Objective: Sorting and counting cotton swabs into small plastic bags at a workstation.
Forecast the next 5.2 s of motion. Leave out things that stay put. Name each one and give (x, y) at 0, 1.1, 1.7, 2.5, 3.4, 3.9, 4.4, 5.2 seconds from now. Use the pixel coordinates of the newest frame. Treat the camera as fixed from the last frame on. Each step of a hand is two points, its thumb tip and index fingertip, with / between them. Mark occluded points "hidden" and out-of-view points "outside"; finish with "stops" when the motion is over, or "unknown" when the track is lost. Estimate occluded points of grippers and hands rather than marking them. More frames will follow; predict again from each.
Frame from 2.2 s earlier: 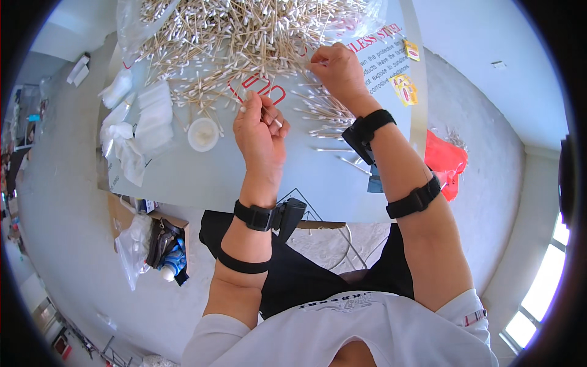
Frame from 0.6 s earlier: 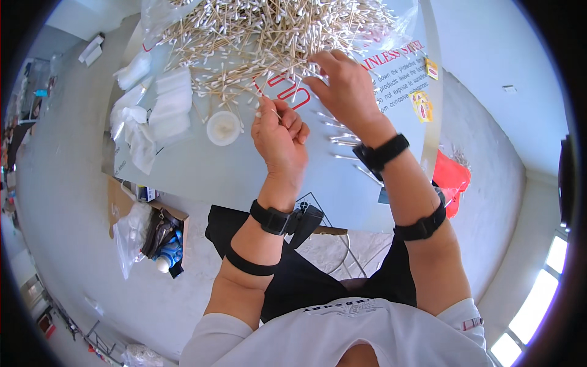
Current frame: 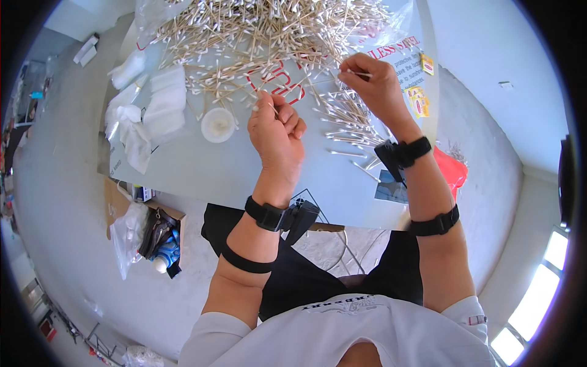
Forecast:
right hand: (345, 76)/(346, 72) (340, 41)/(341, 36) (379, 94)/(377, 92) (368, 105)/(365, 94) (340, 44)/(345, 48) (379, 94)/(381, 89) (354, 64)/(357, 64) (335, 56)/(336, 55)

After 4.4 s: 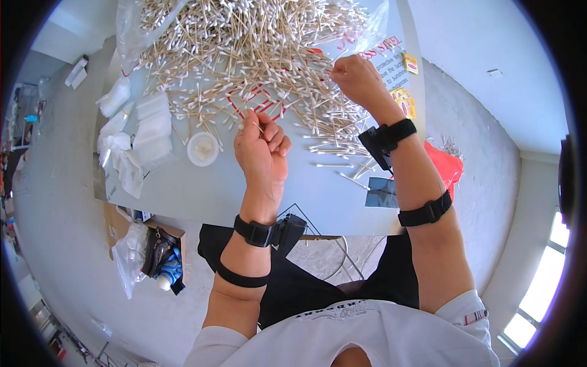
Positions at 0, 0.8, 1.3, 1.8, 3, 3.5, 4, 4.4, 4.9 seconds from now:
small bunch of cotton swabs: (258, 127) (260, 127) (268, 124) (270, 128) (259, 126) stops
cotton swab: hidden hidden (348, 42) (279, 109) hidden hidden hidden hidden hidden
left hand: (246, 111)/(265, 120) (247, 111)/(266, 120) (249, 107)/(278, 122) (254, 107)/(278, 126) (244, 110)/(264, 126) stops
right hand: (335, 73)/(338, 72) (315, 66)/(316, 65) (349, 50)/(348, 47) (282, 98)/(292, 100) (356, 111)/(360, 106) (291, 49)/(298, 47) (301, 78)/(307, 74) (263, 28)/(282, 14) (313, 59)/(320, 65)

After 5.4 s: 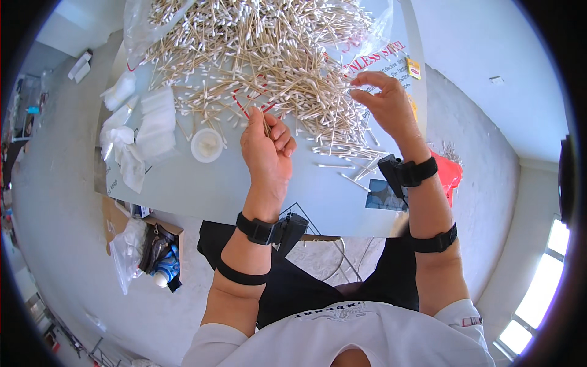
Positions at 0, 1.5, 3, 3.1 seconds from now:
right hand: (353, 93)/(355, 84) (315, 67)/(315, 66) (323, 109)/(330, 105) (313, 90)/(324, 85)

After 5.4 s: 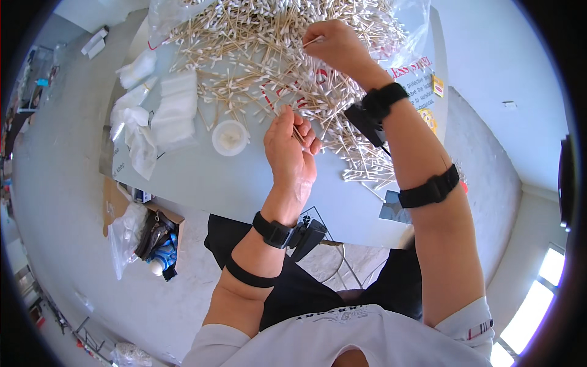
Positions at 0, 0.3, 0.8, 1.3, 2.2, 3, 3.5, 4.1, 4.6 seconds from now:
handful of cotton swabs: hidden hidden hidden hidden hidden hidden hidden (337, 21) (385, 70)
right hand: (309, 52)/(308, 45) (356, 76)/(349, 72) (349, 91)/(347, 79) (354, 102)/(354, 96) (356, 82)/(365, 84) (333, 56)/(331, 55) (375, 84)/(377, 87) (332, 30)/(346, 23) (366, 78)/(368, 71)

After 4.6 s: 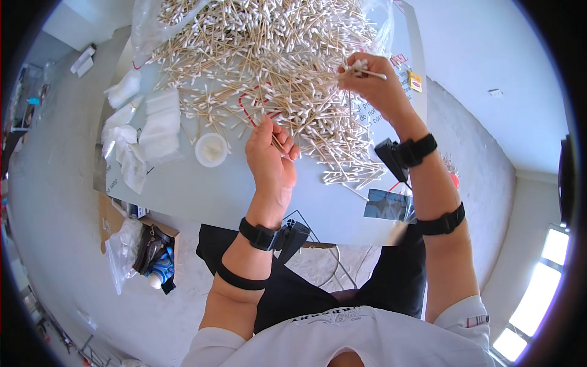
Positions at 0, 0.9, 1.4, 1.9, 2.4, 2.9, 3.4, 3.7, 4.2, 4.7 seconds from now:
handful of cotton swabs: (358, 72) (330, 99) hidden hidden hidden hidden hidden hidden hidden hidden
cotton swab: hidden hidden hidden hidden hidden hidden hidden (319, 52) (311, 119) hidden
right hand: (339, 81)/(341, 74) (342, 108)/(339, 97) (332, 111)/(333, 100) (350, 101)/(352, 93) (332, 130)/(334, 112) (339, 105)/(342, 97) (319, 67)/(312, 66) (322, 58)/(320, 58) (313, 109)/(314, 114) (336, 94)/(342, 87)

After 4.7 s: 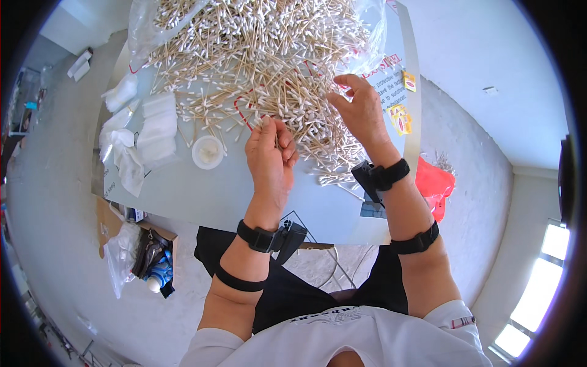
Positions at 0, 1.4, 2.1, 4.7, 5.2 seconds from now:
right hand: (330, 95)/(335, 88) (323, 50)/(333, 41) (329, 67)/(331, 69) (303, 54)/(303, 57) (301, 64)/(303, 64)

